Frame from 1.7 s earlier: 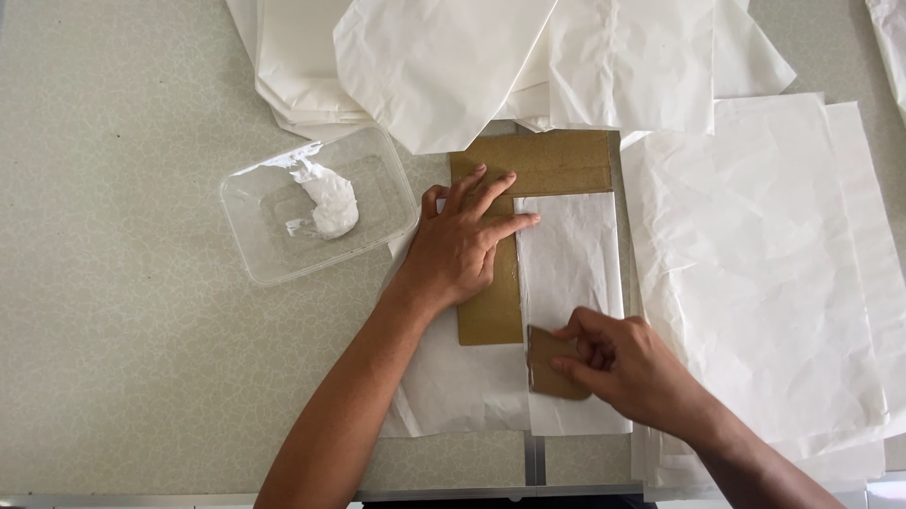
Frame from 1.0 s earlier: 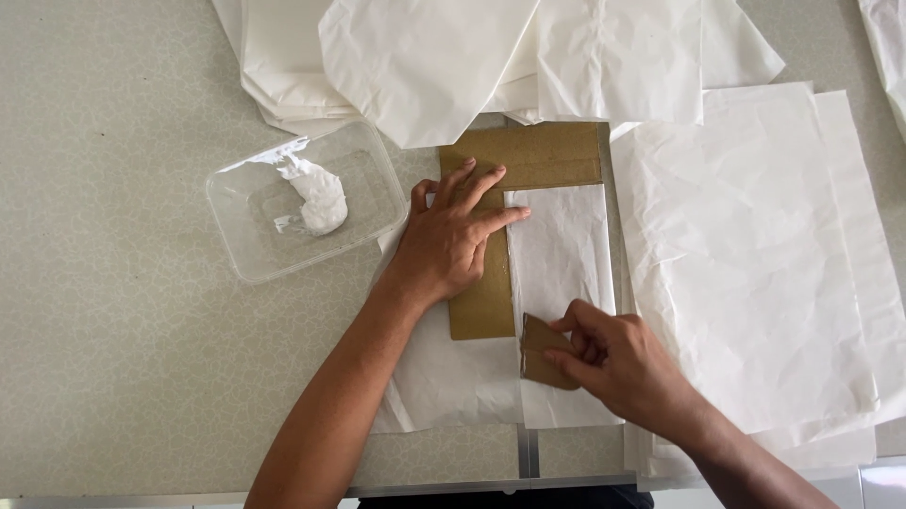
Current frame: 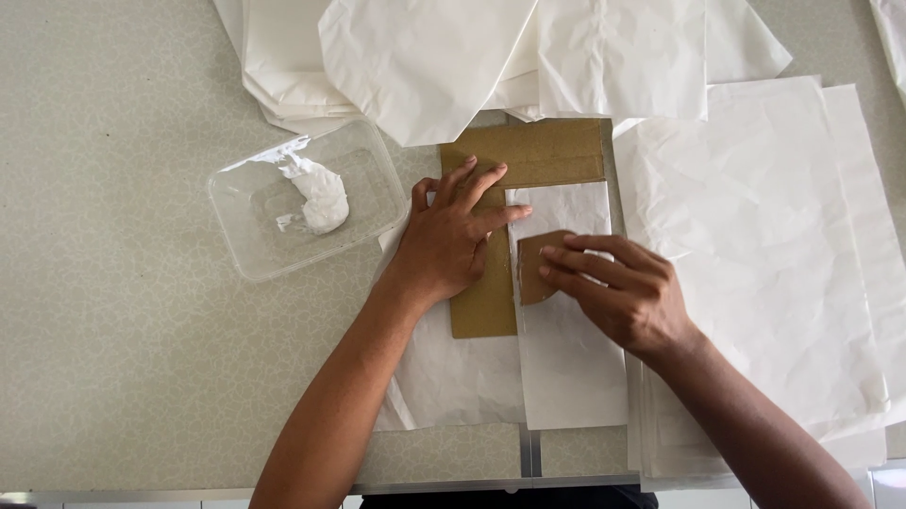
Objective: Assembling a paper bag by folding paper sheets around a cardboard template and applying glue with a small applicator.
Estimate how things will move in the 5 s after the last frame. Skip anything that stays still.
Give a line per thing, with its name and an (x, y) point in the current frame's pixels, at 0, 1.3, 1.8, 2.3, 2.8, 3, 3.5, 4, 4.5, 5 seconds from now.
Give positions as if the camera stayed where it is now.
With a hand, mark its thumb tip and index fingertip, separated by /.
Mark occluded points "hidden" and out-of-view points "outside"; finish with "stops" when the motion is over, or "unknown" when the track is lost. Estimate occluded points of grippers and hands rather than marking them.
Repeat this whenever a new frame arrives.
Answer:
small brown cardboard glue applicator: (544, 267) (542, 352) (550, 427) (547, 399) (545, 359) (550, 393) (548, 389) (566, 287) (545, 278) (553, 385)
right hand: (567, 276)/(547, 277) (555, 369)/(544, 358) (560, 445)/(555, 438) (561, 418)/(549, 412) (558, 380)/(553, 376) (562, 409)/(562, 409) (558, 404)/(561, 407) (567, 300)/(562, 257) (550, 283)/(551, 258) (555, 389)/(559, 369)

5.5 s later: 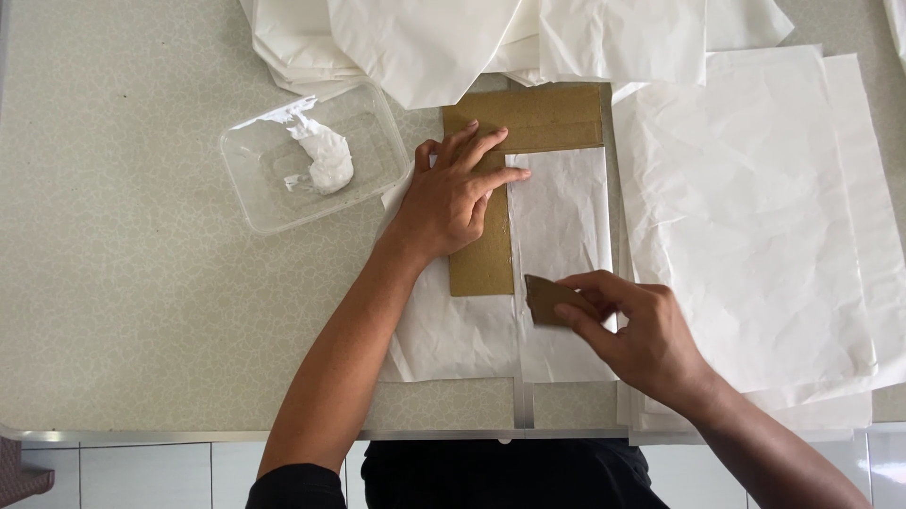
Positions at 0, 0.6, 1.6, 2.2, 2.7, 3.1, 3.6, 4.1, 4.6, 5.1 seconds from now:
small brown cardboard glue applicator: (556, 303) (534, 348) (551, 341) (549, 391) (544, 375) (546, 287) (536, 243) (547, 367) (567, 265) (538, 208)
left hand: (478, 199)/(518, 182) (478, 200)/(518, 183) (475, 195)/(523, 176) (475, 197)/(525, 177) (470, 198)/(523, 177) (478, 199)/(519, 183) (476, 197)/(518, 182) (474, 194)/(522, 179) (476, 199)/(517, 182) (478, 193)/(518, 160)
right hand: (560, 310)/(562, 288) (541, 375)/(552, 369) (561, 355)/(554, 312) (553, 394)/(534, 365) (544, 379)/(533, 360) (549, 291)/(543, 263) (538, 242)/(530, 215) (544, 368)/(544, 351) (572, 273)/(573, 230) (541, 205)/(537, 181)

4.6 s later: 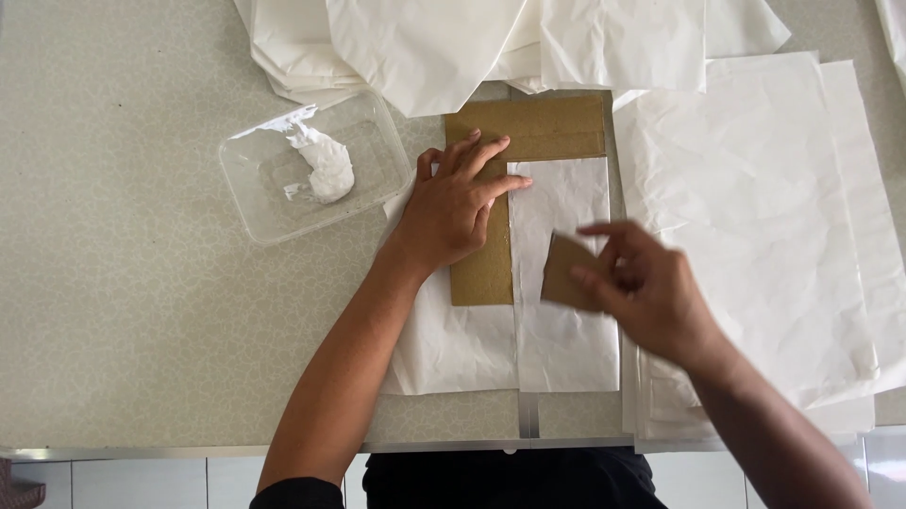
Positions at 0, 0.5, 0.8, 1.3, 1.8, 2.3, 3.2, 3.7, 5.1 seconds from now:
small brown cardboard glue applicator: (572, 273) (542, 217) (544, 252) (551, 333) (342, 127) (324, 119) (558, 318) (545, 373) (553, 382)
left hand: (479, 207)/(520, 189) (481, 202)/(521, 168) (479, 205)/(519, 186) (480, 197)/(521, 181) (474, 177)/(481, 129) (477, 171)/(469, 153) (483, 208)/(519, 186) (477, 201)/(521, 182) (478, 201)/(521, 182)
right hand: (577, 281)/(578, 238) (544, 212)/(540, 189) (545, 245)/(541, 216) (557, 337)/(553, 300) (359, 116)/(369, 133) (340, 113)/(366, 145) (562, 311)/(560, 294) (550, 366)/(548, 359) (556, 374)/(584, 377)

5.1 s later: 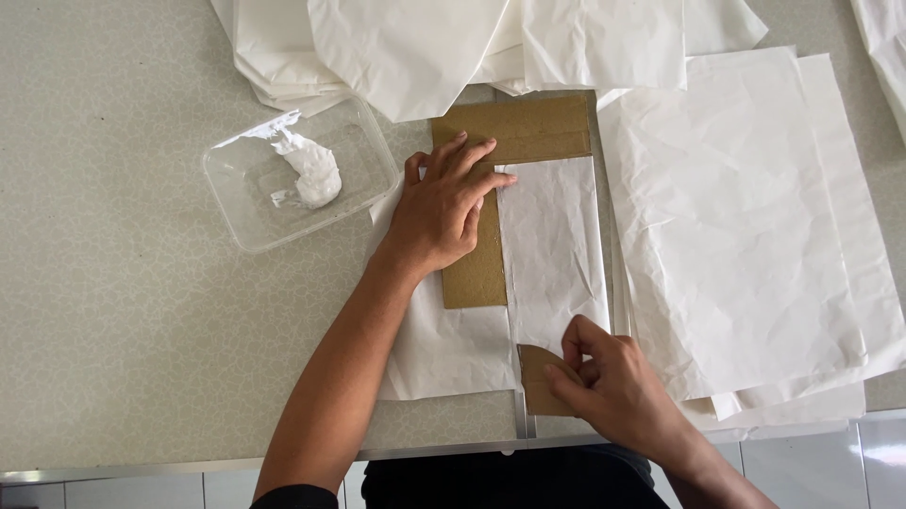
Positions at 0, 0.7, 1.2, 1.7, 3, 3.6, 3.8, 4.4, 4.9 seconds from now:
small brown cardboard glue applicator: (546, 380) (544, 348) (567, 329) (387, 156) (367, 152) stops
white paper sheet: (507, 283) (507, 283) (507, 283) (507, 283) (507, 283) (522, 297) (522, 295) (526, 287) (525, 287)
left hand: (465, 202)/(507, 182) (465, 202)/(507, 183) (469, 200)/(507, 175) (465, 195)/(489, 167) (480, 220)/(483, 164) (419, 260)/(377, 210) (455, 245)/(434, 208) (502, 238)/(504, 206) (512, 308)/(515, 272)
right hand: (549, 372)/(577, 374) (552, 379)/(551, 376) (597, 329)/(595, 334) (415, 149)/(412, 95) (536, 231)/(523, 179) (538, 233)/(521, 185) (535, 230)/(519, 182) (525, 225)/(548, 155) (525, 225)/(550, 193)

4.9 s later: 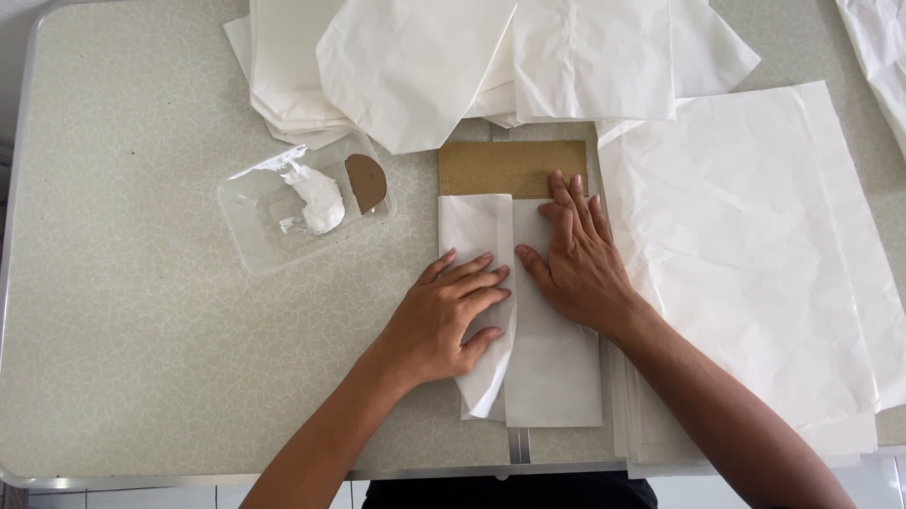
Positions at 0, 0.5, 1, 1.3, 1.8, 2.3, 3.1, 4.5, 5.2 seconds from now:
white paper sheet: (517, 311) (516, 310) (518, 307) (521, 307) (523, 309) (523, 308) (520, 309) (519, 285) (516, 279)
rectangular brown cardboard template: (515, 240) (515, 240) (515, 240) (515, 240) (515, 240) (515, 240) (515, 240) (515, 213) (514, 212)
left hand: (502, 332)/(506, 296) (503, 339)/(515, 299) (501, 344)/(519, 292) (510, 387)/(516, 312) (457, 422)/(463, 414) (502, 416)/(504, 422) (501, 340)/(503, 344) (495, 260)/(510, 209) (499, 261)/(504, 208)
right hand: (516, 251)/(542, 219) (521, 245)/(528, 207) (523, 236)/(521, 200) (521, 240)/(506, 212) (522, 239)/(506, 207) (521, 238)/(507, 206) (520, 244)/(506, 212) (504, 282)/(507, 230) (508, 412)/(513, 352)

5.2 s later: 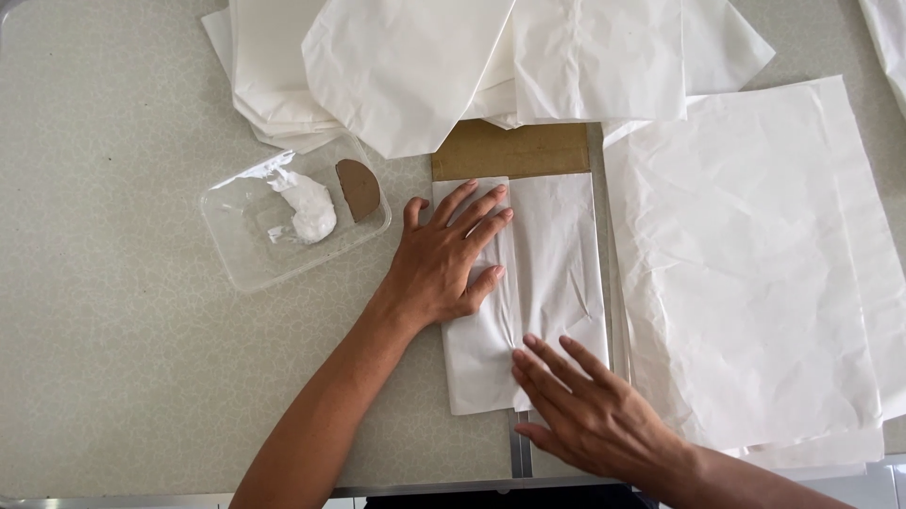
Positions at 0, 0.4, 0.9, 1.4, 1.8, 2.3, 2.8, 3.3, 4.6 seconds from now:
left hand: (501, 270)/(506, 214) (509, 281)/(507, 215) (506, 276)/(507, 216) (506, 276)/(508, 215) (505, 278)/(508, 202) (500, 272)/(508, 190) (498, 272)/(494, 199) (502, 272)/(494, 196) (501, 233)/(520, 183)
right hand: (512, 428)/(516, 366) (518, 427)/(508, 377) (519, 403)/(510, 349) (529, 402)/(514, 356) (514, 420)/(510, 374) (513, 404)/(510, 383) (518, 208)/(512, 179) (503, 389)/(503, 365) (482, 345)/(501, 312)

